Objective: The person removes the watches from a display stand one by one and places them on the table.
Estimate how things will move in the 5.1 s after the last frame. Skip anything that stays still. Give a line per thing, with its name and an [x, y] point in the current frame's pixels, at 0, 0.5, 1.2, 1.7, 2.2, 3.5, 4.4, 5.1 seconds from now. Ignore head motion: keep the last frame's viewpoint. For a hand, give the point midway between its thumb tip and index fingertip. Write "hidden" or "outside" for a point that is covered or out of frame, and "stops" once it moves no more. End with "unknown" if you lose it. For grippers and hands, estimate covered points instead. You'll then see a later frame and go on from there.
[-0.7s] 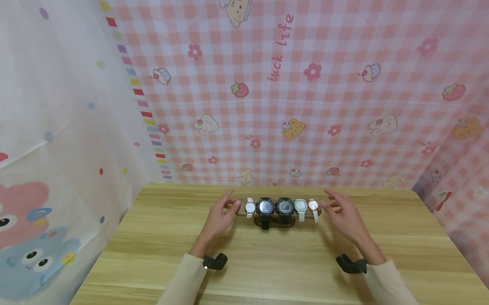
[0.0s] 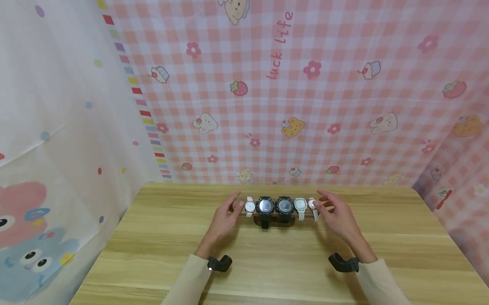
rose-gold watch with thin white strap: [313, 207] [314, 207] [317, 207] [320, 207] [325, 209] [322, 236] [319, 260] [316, 262]
right hand: [311, 195] [309, 197] [311, 197] [313, 197] [316, 199] [311, 226] [303, 248] [301, 250]

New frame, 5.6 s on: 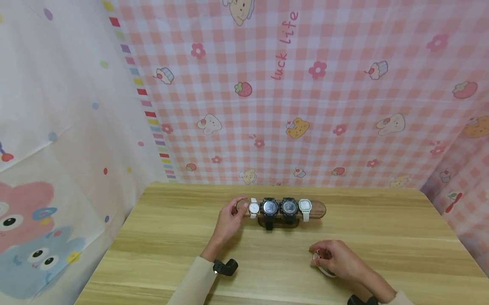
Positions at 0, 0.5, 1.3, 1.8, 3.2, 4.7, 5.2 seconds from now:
pale mint square digital watch: [305, 208] [305, 208] [305, 208] [305, 208] [305, 207] [318, 208] [327, 210]
right hand: [305, 251] [311, 230] [307, 203] [303, 202] [298, 201] [310, 203] [318, 204]

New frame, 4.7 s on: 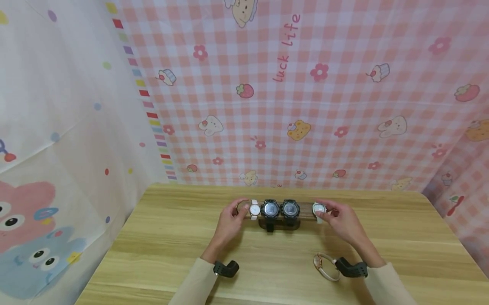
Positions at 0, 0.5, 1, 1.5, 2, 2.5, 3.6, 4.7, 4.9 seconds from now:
pale mint square digital watch: [319, 210] [328, 212] [329, 213] [323, 217] [309, 229] [299, 243] [291, 258] stops
right hand: [311, 205] [319, 206] [320, 208] [314, 213] [299, 225] [290, 237] [280, 253] stops

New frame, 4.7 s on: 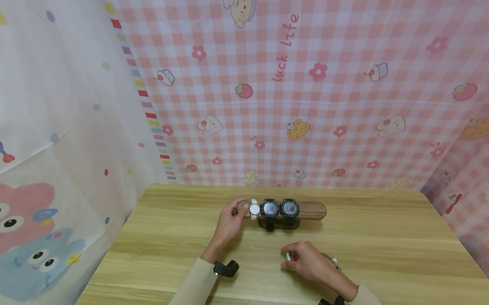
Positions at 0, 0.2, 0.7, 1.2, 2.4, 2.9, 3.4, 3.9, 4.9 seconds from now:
pale mint square digital watch: [289, 258] [289, 257] [299, 260] stops
black round sports watch: [290, 209] [290, 209] [290, 209] [290, 209] [290, 209] [291, 210] [294, 211] [301, 210] [315, 210]
right hand: [277, 254] [277, 253] [283, 237] [292, 212] [285, 203] [285, 204] [287, 204] [295, 203] [309, 203]

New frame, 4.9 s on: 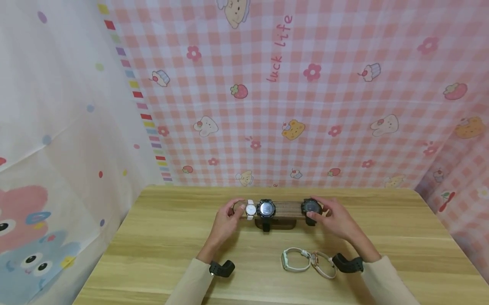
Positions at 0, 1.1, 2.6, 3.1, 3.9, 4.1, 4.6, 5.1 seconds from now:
black round sports watch: [311, 209] [318, 210] [312, 206] [301, 212] [276, 230] [269, 239] [264, 250] [265, 252]
right hand: [305, 202] [311, 203] [303, 200] [291, 206] [268, 224] [261, 233] [255, 243] [256, 245]

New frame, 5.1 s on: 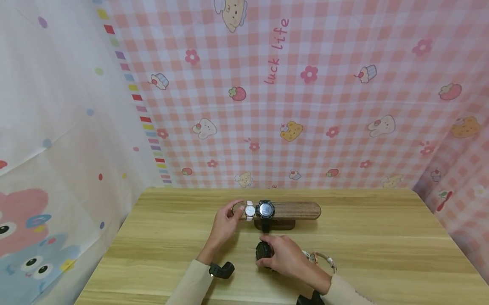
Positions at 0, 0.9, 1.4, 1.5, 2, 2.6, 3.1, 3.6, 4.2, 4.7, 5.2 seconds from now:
right hand: [256, 246] [254, 250] [254, 250] [254, 248] [270, 222] [305, 197] [300, 199] stops

